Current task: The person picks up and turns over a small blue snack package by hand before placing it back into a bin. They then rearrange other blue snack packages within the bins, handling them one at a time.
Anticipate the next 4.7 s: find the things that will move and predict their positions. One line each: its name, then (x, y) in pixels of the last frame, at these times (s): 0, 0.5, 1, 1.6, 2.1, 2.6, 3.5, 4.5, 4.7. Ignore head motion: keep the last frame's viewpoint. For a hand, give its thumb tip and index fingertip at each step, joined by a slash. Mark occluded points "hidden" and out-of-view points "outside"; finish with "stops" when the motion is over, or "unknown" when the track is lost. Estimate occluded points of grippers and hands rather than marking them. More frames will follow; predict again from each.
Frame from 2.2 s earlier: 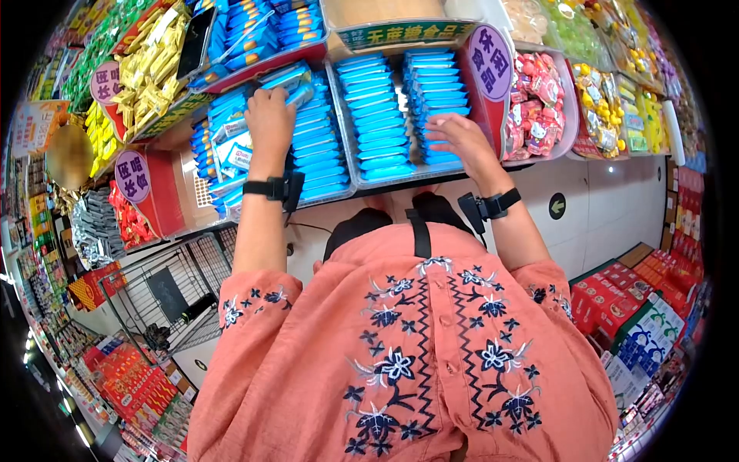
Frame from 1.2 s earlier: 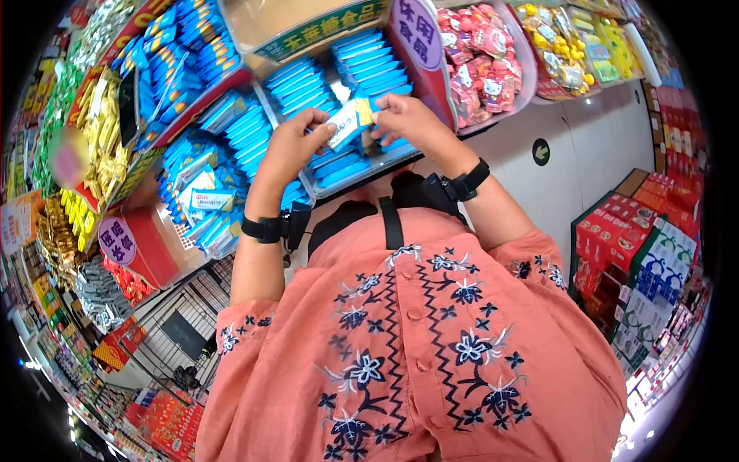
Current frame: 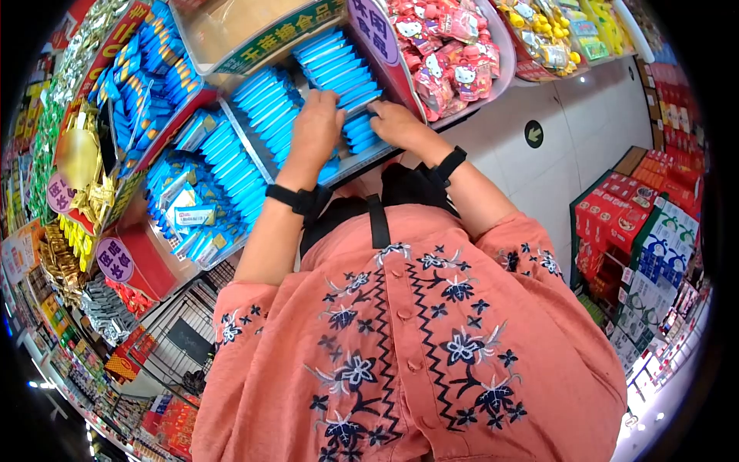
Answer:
small blue snack package: (195, 129) (195, 129) (201, 127) (207, 131) (209, 157) (333, 134) (357, 126) (373, 113) (371, 109)
left hand: (345, 110)/(336, 100) (197, 135)/(181, 125) (197, 141)/(181, 130) (204, 148)/(194, 138) (201, 166)/(200, 162) (325, 147)/(318, 126) (348, 133)/(339, 122) (367, 123)/(358, 115) (362, 119)/(354, 110)
right hand: (373, 120)/(370, 109) (362, 122)/(361, 123) (335, 151)/(335, 142) (329, 158)/(330, 150) (345, 152)/(340, 147) (378, 125)/(363, 119) (411, 131)/(398, 116) (390, 147)/(384, 135) (387, 138)/(382, 130)

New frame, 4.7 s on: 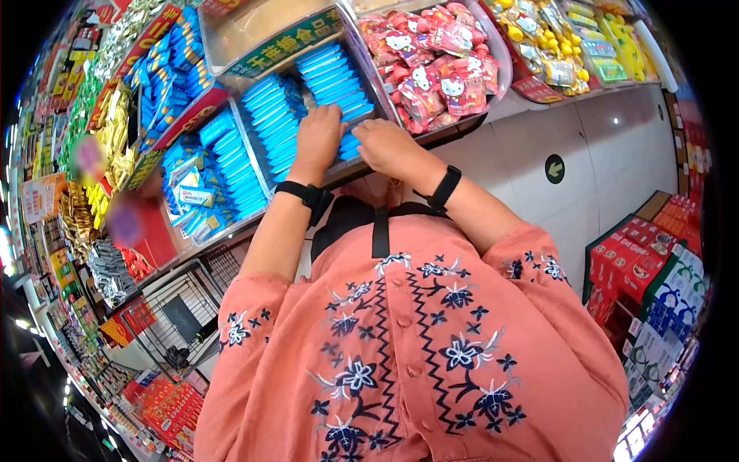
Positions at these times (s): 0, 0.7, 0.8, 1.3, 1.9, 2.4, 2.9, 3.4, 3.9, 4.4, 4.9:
small blue snack package: (217, 127) (217, 127) (217, 127) (211, 121) (258, 115) (301, 116) (347, 135) (354, 129) (349, 125) hidden hidden
left hand: (346, 126)/(338, 117) (235, 126)/(226, 117) (215, 134)/(209, 120) (210, 132)/(203, 122) (249, 121)/(260, 112) (296, 131)/(297, 116) (339, 144)/(332, 130) (350, 131)/(334, 125) (344, 134)/(334, 128) (303, 168)/(287, 144) (288, 170)/(273, 151)
right hand: (363, 144)/(361, 137) (360, 138)/(357, 131) (360, 137)/(357, 130) (353, 135)/(351, 128) (349, 122)/(346, 116) (370, 128)/(364, 123) (379, 138)/(374, 134) (366, 147)/(353, 141) (351, 142)/(357, 141) (345, 139)/(355, 128) (343, 137)/(353, 133)

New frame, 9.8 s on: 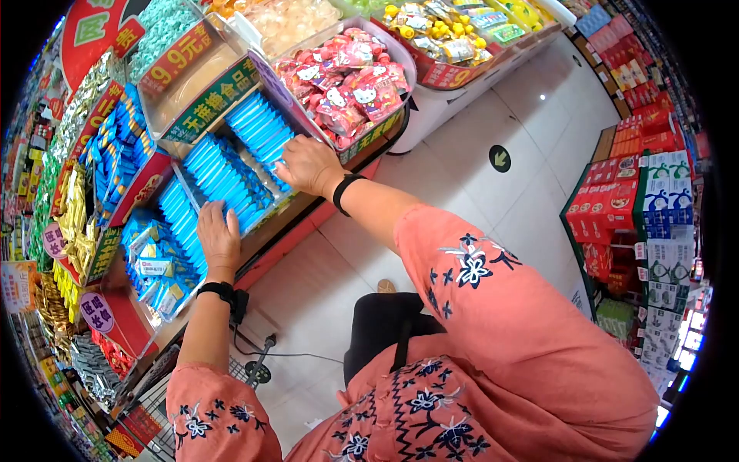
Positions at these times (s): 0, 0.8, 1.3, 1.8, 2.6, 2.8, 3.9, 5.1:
small blue snack package: (154, 268) (154, 268) (154, 268) (154, 268) (154, 265) (154, 264) (203, 176) (287, 164)
left hand: (230, 213)/(221, 202) (231, 213)/(221, 202) (231, 214)/(220, 204) (227, 216)/(215, 205) (155, 266)/(132, 258) (154, 265)/(136, 259) (179, 184)/(184, 178) (280, 176)/(272, 165)
right hand: (279, 166)/(290, 162) (277, 166)/(289, 163) (277, 167)/(286, 160) (275, 166)/(280, 163) (277, 165)/(286, 165) (269, 161)/(278, 164) (208, 160)/(215, 154) (292, 160)/(289, 155)

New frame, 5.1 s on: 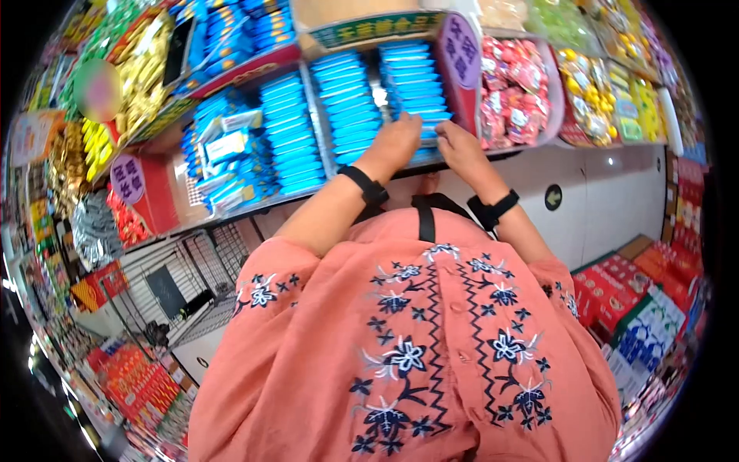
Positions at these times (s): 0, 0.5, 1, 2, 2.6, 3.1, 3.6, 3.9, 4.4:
small blue snack package: (238, 122) (251, 120) (249, 117) (350, 121) (384, 110) (404, 111) (429, 141) (424, 145) (422, 147)
left hand: (417, 139)/(415, 125) (253, 113)/(249, 98) (238, 117)/(238, 113) (320, 111)/(337, 111) (352, 106)/(360, 112) (389, 119)/(384, 114) (417, 146)/(416, 133) (419, 146)/(417, 130) (419, 148)/(420, 125)
right hand: (441, 138)/(438, 129) (431, 130)/(430, 123) (420, 135)/(418, 126) (370, 109)/(364, 101) (411, 105)/(406, 103) (434, 112)/(427, 104) (459, 137)/(453, 132) (433, 153)/(437, 155) (429, 155)/(436, 160)

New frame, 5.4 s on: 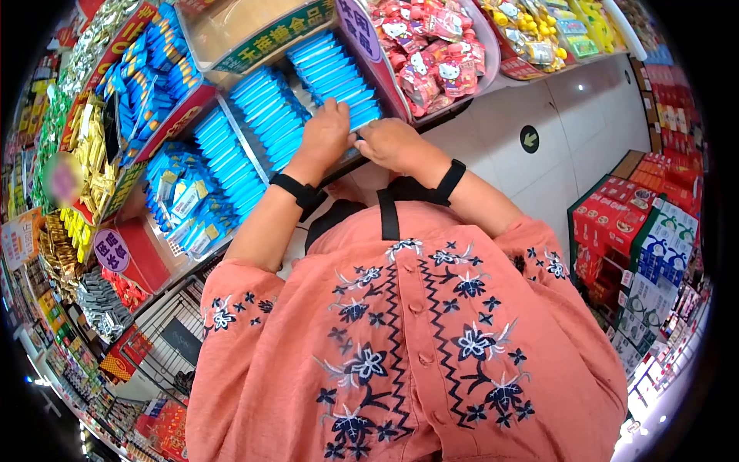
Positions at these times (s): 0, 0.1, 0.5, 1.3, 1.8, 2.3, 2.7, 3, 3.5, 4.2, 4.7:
small blue snack package: (189, 200) (189, 200) (189, 200) (191, 196) (185, 195) (329, 144) (353, 135) (360, 133) (363, 137) hidden hidden
left hand: (350, 136)/(342, 114) (350, 132)/(343, 109) (348, 133)/(338, 111) (190, 208)/(176, 196) (179, 207)/(171, 202) (314, 158)/(303, 146) (339, 148)/(333, 137) (348, 144)/(343, 135) (356, 149)/(351, 139) (300, 143)/(298, 131) (155, 196)/(145, 189)
right hand: (358, 144)/(365, 141) (360, 141)/(366, 137) (363, 136)/(372, 137) (359, 136)/(369, 133) (359, 135)/(371, 134) (372, 129)/(369, 131) (376, 128)/(367, 125) (378, 123)/(371, 118) (371, 145)/(375, 140) (350, 131)/(346, 120) (300, 148)/(297, 137)

